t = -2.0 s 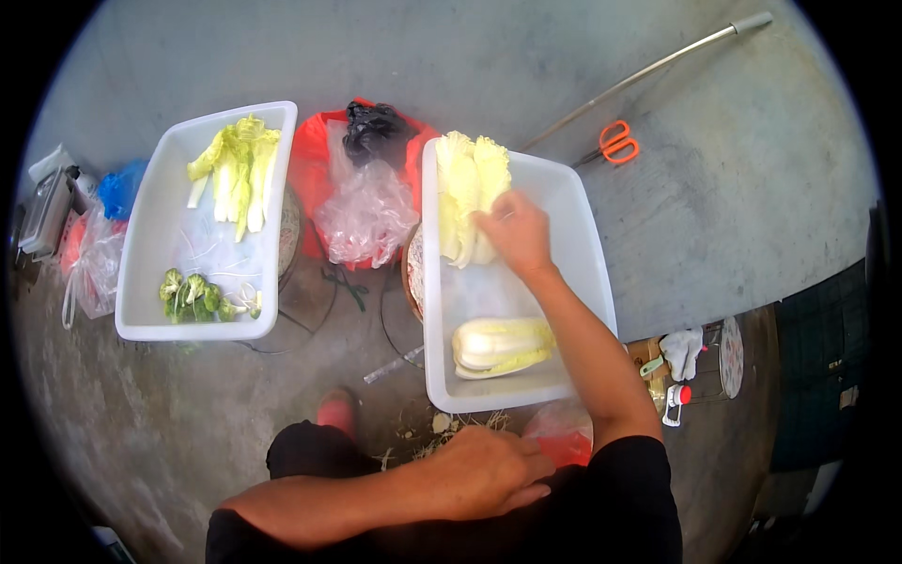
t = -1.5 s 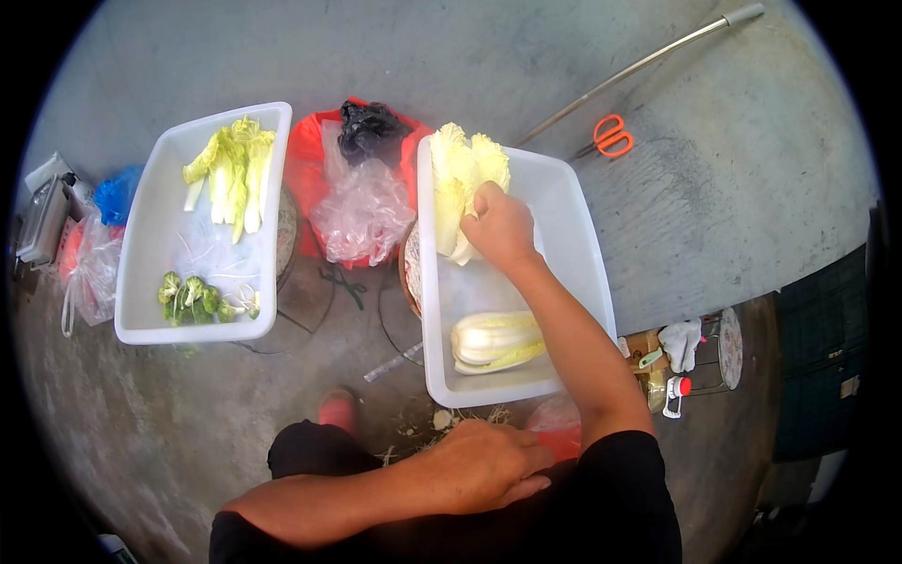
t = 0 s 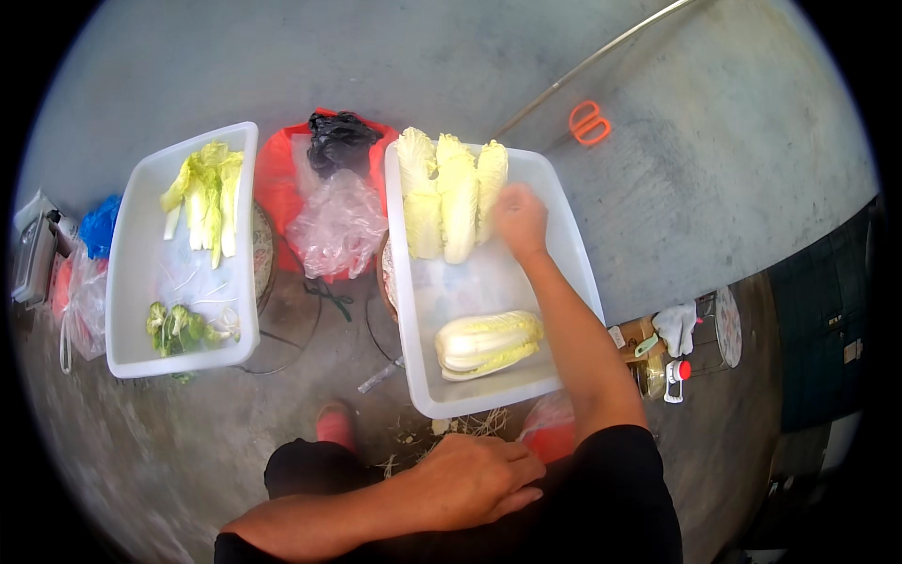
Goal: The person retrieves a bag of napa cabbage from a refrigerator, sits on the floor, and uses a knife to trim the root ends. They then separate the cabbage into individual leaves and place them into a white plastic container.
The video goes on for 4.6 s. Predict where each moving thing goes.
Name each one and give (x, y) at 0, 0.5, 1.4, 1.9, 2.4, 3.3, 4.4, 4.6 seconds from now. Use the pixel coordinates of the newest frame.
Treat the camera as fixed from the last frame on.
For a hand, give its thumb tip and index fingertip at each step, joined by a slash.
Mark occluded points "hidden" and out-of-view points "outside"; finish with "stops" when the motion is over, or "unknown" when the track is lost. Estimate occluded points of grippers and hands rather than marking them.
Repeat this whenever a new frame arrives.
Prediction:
napa cabbage head: (488, 344) (488, 344) (488, 344) (488, 344) (489, 338) (450, 249) (418, 251) (420, 249)
napa cabbage leaf: (490, 186) (494, 187) (488, 195) (503, 208) stops
napa cabbage leaf: hidden hidden hidden hidden hidden (544, 254) (511, 192) (512, 195)
left hand: (533, 493)/(531, 475) (531, 494)/(529, 476) (531, 493)/(537, 475) (479, 355)/(482, 366) (485, 305)/(474, 273) (452, 269)/(428, 244) (380, 273)/(405, 259) (379, 269)/(412, 257)
right hand: (496, 207)/(502, 197) (500, 200)/(500, 181) (487, 209)/(495, 190) (518, 322)/(496, 272) (519, 343)/(485, 312) (540, 253)/(527, 232) (517, 197)/(517, 174) (524, 192)/(541, 175)

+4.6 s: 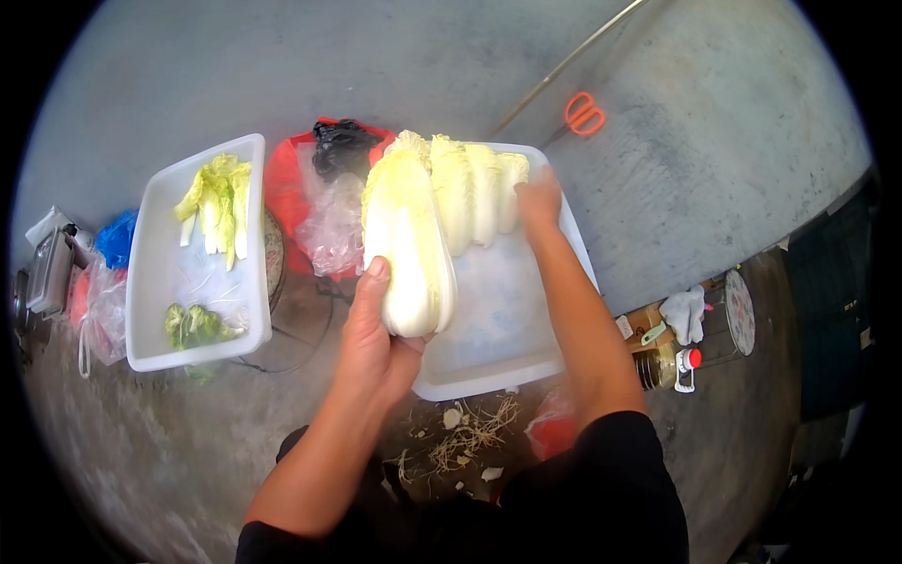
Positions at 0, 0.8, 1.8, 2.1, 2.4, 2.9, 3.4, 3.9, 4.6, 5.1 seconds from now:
napa cabbage head: (409, 240) (444, 249) (437, 247) (428, 264) (390, 239) (404, 241) (397, 240) (460, 257) (434, 255) (420, 263)
napa cabbage leaf: hidden (498, 254) (547, 243) (559, 249) (566, 214) (516, 177) (515, 183) (520, 190) (520, 190) hidden
left hand: (371, 259)/(405, 248) (461, 288)/(415, 230) (437, 277)/(400, 233) (407, 268)/(389, 238) (366, 252)/(376, 235) (371, 263)/(381, 240) (354, 254)/(393, 240) (424, 264)/(445, 258) (467, 298)/(437, 264) (438, 293)/(432, 269)
right hand: (523, 185)/(539, 167) (496, 281)/(483, 239) (568, 280)/(553, 250) (586, 281)/(572, 256) (575, 241)/(570, 219) (507, 211)/(532, 185) (507, 212)/(523, 193) (485, 280)/(476, 237) (550, 222)/(557, 173) (509, 212)/(535, 179)

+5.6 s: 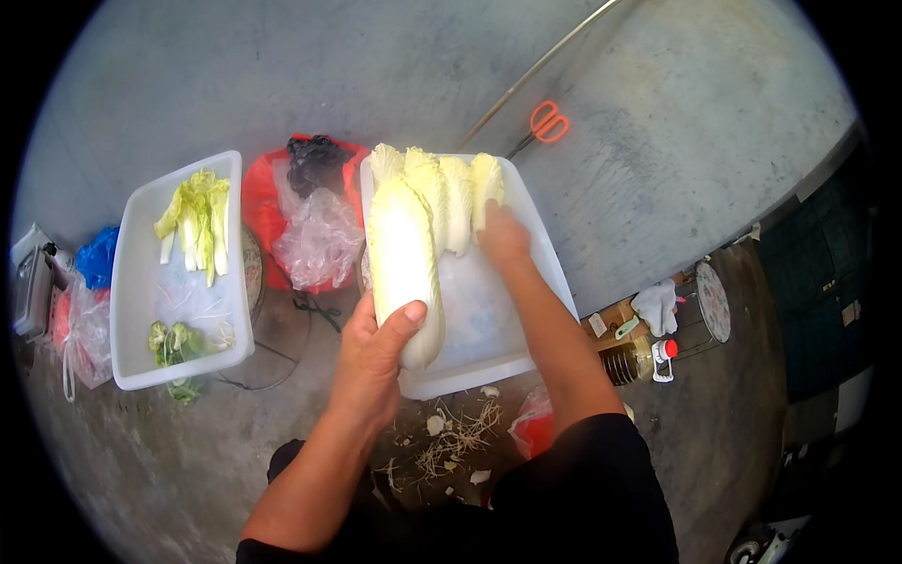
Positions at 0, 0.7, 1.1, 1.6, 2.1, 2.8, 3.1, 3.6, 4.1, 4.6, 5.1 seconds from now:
napa cabbage head: (404, 271) (409, 273) (407, 269) (446, 267) (443, 254) (422, 251) (375, 250) (377, 248) (378, 254) (376, 251) (423, 258)
napa cabbage leaf: hidden hidden hidden hidden hidden (508, 246) (537, 202) (460, 196) (452, 194) (455, 202) (448, 200)
left hand: (420, 302)/(412, 279) (423, 303)/(419, 284) (414, 291)/(413, 275) (401, 275)/(436, 279) (468, 310)/(422, 278) (441, 303)/(387, 269) (397, 280)/(366, 264) (389, 279)/(366, 259) (387, 287)/(365, 264) (376, 275)/(373, 260) (396, 274)/(398, 261)
right hand: (480, 233)/(490, 212) (486, 238)/(487, 227) (505, 230)/(495, 216) (483, 260)/(447, 245) (474, 277)/(475, 249) (518, 245)/(511, 226) (546, 206)/(547, 193) (463, 215)/(484, 194) (449, 231)/(456, 214) (470, 242)/(468, 218) (438, 292)/(431, 250)

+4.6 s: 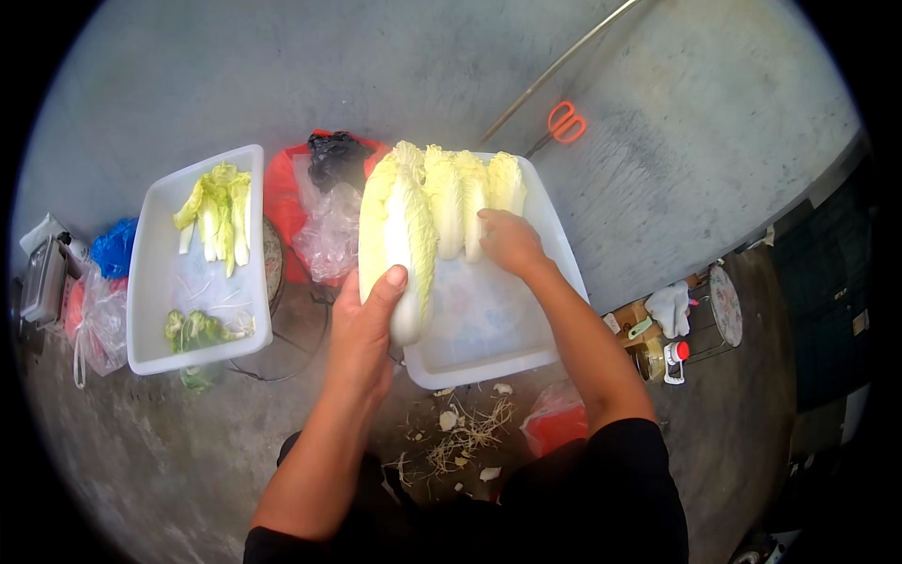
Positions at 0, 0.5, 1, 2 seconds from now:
napa cabbage head: (397, 243) (443, 251) (427, 241) (404, 247)
napa cabbage leaf: hidden hidden (487, 244) (505, 201)
left hand: (398, 265)/(393, 252) (416, 265)/(418, 254) (460, 293)/(406, 251) (434, 281)/(403, 255)
right hand: (487, 239)/(485, 215) (458, 283)/(451, 243) (492, 266)/(490, 246) (507, 222)/(526, 198)

